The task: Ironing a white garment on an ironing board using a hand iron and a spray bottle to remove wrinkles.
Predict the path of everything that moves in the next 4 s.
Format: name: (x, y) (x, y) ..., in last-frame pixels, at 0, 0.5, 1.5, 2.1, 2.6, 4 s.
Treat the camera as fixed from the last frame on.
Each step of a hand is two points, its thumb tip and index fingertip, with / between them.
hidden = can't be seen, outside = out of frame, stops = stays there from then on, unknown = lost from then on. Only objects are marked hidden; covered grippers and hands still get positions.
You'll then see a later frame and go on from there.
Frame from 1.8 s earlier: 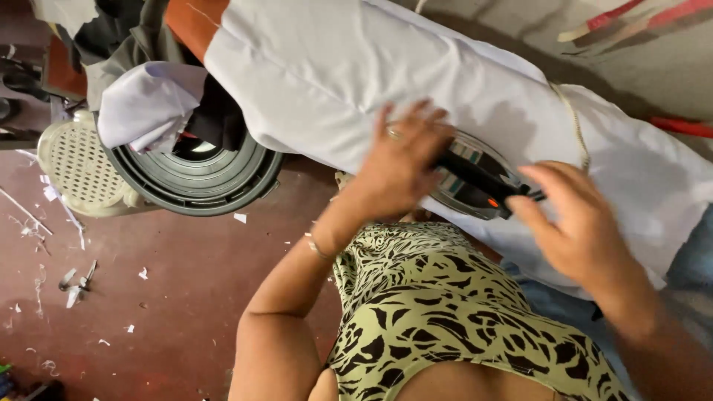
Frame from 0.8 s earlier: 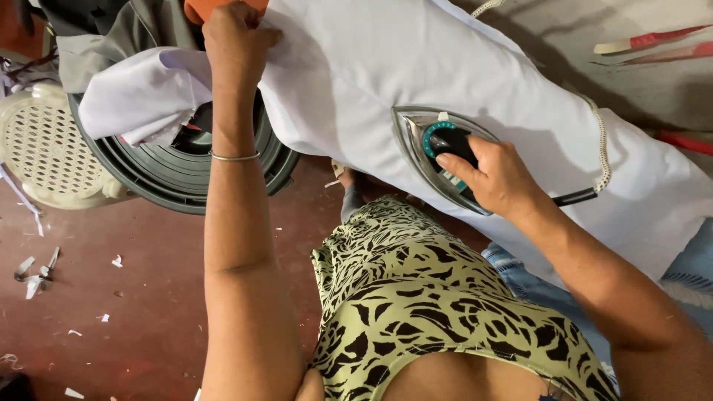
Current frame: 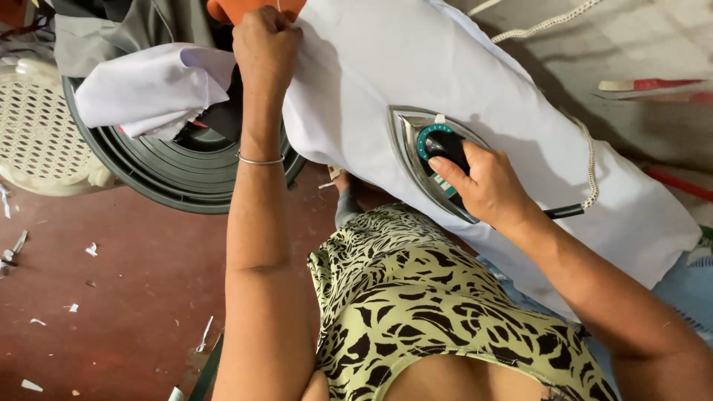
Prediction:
black and chrome clothes iron: (439, 159) (439, 157) (369, 102) (384, 115) (362, 96) (337, 78)
white garment piece: (474, 128) (458, 124) (443, 164) (445, 190) (448, 180) (463, 170)
left hand: (285, 33)/(289, 38) (287, 36)/(291, 39) (279, 39)/(279, 27) (270, 74)/(256, 60) (266, 72)/(254, 60) (258, 49)/(254, 32)
right hand: (437, 160)/(453, 169) (429, 155)/(444, 163) (337, 77)/(377, 102) (352, 90)/(388, 115) (327, 63)/(368, 87) (273, 26)/(322, 59)

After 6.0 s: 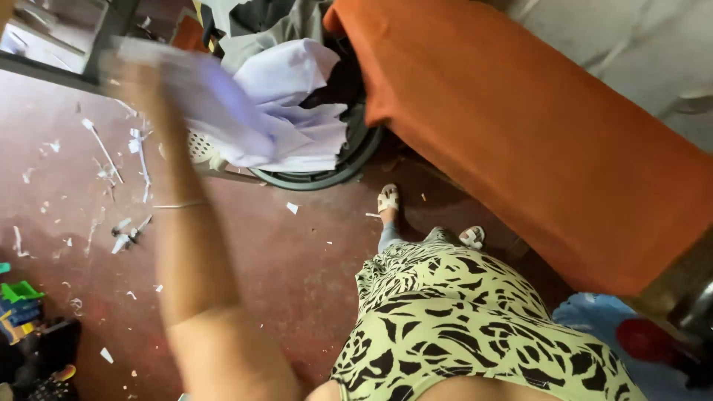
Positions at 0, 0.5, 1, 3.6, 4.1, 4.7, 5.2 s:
white garment piece: (234, 120) (291, 126) stops
white garment piece with pocket: (284, 69) (312, 45) (278, 50) outside (462, 108) (490, 98) (472, 102)
red spray bottle with black trigger: (646, 340) (646, 340) (646, 340) (646, 340) (646, 340) (644, 330) (644, 376)
left hand: (150, 62)/(130, 51) (330, 51)/(298, 39) (229, 28)/(237, 26) outside (339, 124)/(339, 133) (489, 188)/(496, 196) (611, 285)/(633, 269)

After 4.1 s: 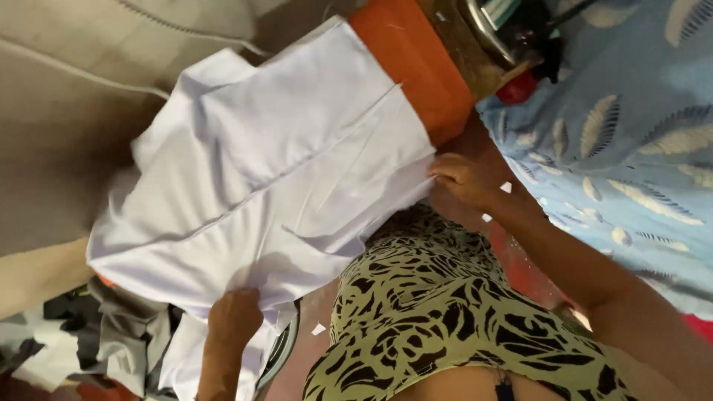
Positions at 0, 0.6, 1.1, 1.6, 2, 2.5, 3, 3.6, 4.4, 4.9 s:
white garment piece with pocket: (267, 178) (263, 160) (265, 176) stops
red spray bottle with black trigger: (520, 86) (518, 80) (560, 98) (552, 107) (504, 107) (482, 117) (474, 113) (469, 114) (437, 132) (420, 147)
left hand: (242, 310)/(251, 311) (346, 197)/(355, 193) (467, 120)/(457, 98) (581, 126)/(545, 81) (439, 132)/(410, 116) (403, 130)/(379, 113) (422, 124)/(388, 108) (431, 126)/(391, 104) (402, 142)/(355, 133) (389, 154)/(341, 150)
right hand: (435, 177)/(427, 172) (525, 78)/(546, 60) (593, 79)/(595, 75) (557, 135)/(542, 62) (487, 117)/(459, 85) (449, 127)/(433, 108) (442, 123)/(423, 106) (441, 122)/(428, 112) (411, 141)/(388, 132) (395, 161)/(374, 153)

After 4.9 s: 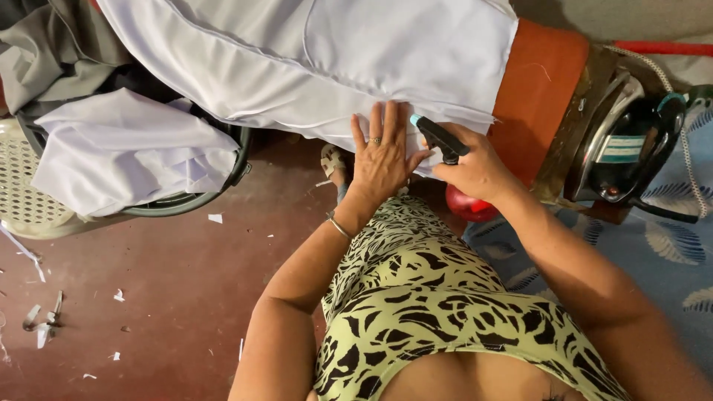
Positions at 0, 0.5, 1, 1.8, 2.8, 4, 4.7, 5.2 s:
white garment piece with pocket: (323, 67) (323, 67) (323, 67) (320, 58) (320, 51) stops
red spray bottle with black trigger: (462, 178) (460, 184) (449, 178) (440, 172) (435, 166) (431, 161) (413, 148) (403, 143)
left hand: (431, 155)/(403, 109) (418, 147)/(389, 103) (410, 145)/(388, 97) (377, 89)/(374, 88) (378, 80)/(374, 81) (385, 82)/(381, 80) (361, 83)/(357, 80) (346, 99)/(339, 71)
right hand: (434, 165)/(428, 141) (430, 177)/(424, 160) (417, 174)/(414, 156) (406, 157)/(409, 147) (402, 150)/(405, 136) (402, 142)/(400, 130) (382, 134)/(380, 121) (372, 129)/(368, 115)

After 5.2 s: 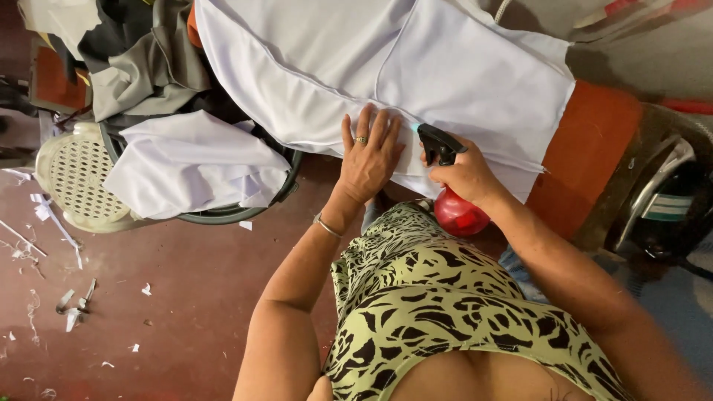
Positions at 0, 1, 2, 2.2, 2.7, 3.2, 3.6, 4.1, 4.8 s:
white garment piece with pocket: (381, 89) (381, 89) (382, 89) (385, 89) (465, 123) (467, 125) (462, 123) (428, 123) (429, 116)
red spray bottle with black trigger: (455, 190) (421, 176) (443, 187) (445, 186) (548, 236) (528, 239) (495, 225) (501, 204) (482, 208)
left hand: (401, 142)/(398, 117) (380, 146)/(359, 109) (373, 143)/(352, 105) (379, 144)/(360, 104) (481, 201)/(477, 163) (474, 201)/(467, 157) (464, 201)/(465, 159) (288, 44)/(266, 30) (295, 97)/(272, 78)
right hand: (426, 174)/(423, 161) (389, 163)/(386, 145) (421, 176)/(414, 122) (417, 164)/(417, 129) (529, 217)/(531, 210) (497, 219)/(494, 191) (469, 207)/(469, 186) (482, 186)/(474, 149) (465, 190)/(464, 168)

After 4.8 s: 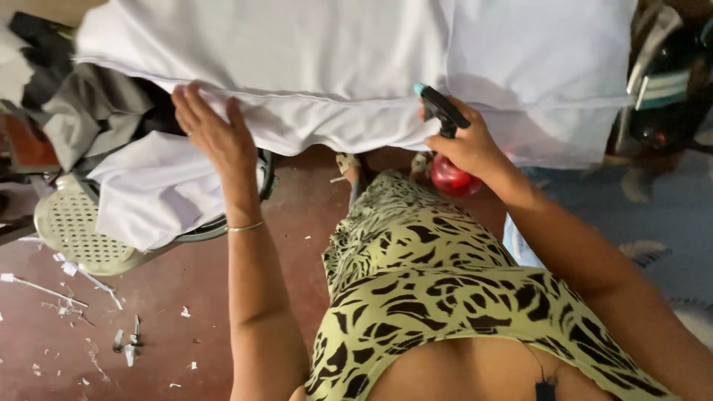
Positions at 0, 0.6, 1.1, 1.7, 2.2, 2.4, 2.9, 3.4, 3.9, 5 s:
red spray bottle with black trigger: (451, 154) (442, 166) (435, 169) (434, 163) (410, 160) (401, 157) (382, 152) (357, 145) (328, 135) (285, 114)
left hand: (227, 95)/(198, 82) (227, 40)/(186, 14) (378, 137)/(385, 108) (379, 142)/(370, 109) (353, 132)/(331, 99) (342, 129)/(320, 99) (330, 128)/(297, 96) (301, 123)/(264, 92) (274, 112)/(232, 81) (229, 96)/(175, 65)
right hand: (429, 140)/(421, 117) (419, 156)/(407, 128) (412, 162)/(399, 128) (412, 156)/(398, 133) (388, 152)/(370, 133) (380, 151)/(361, 131) (358, 149)/(341, 132) (330, 141)/(314, 126) (300, 129)/(286, 115) (257, 103)/(235, 92)

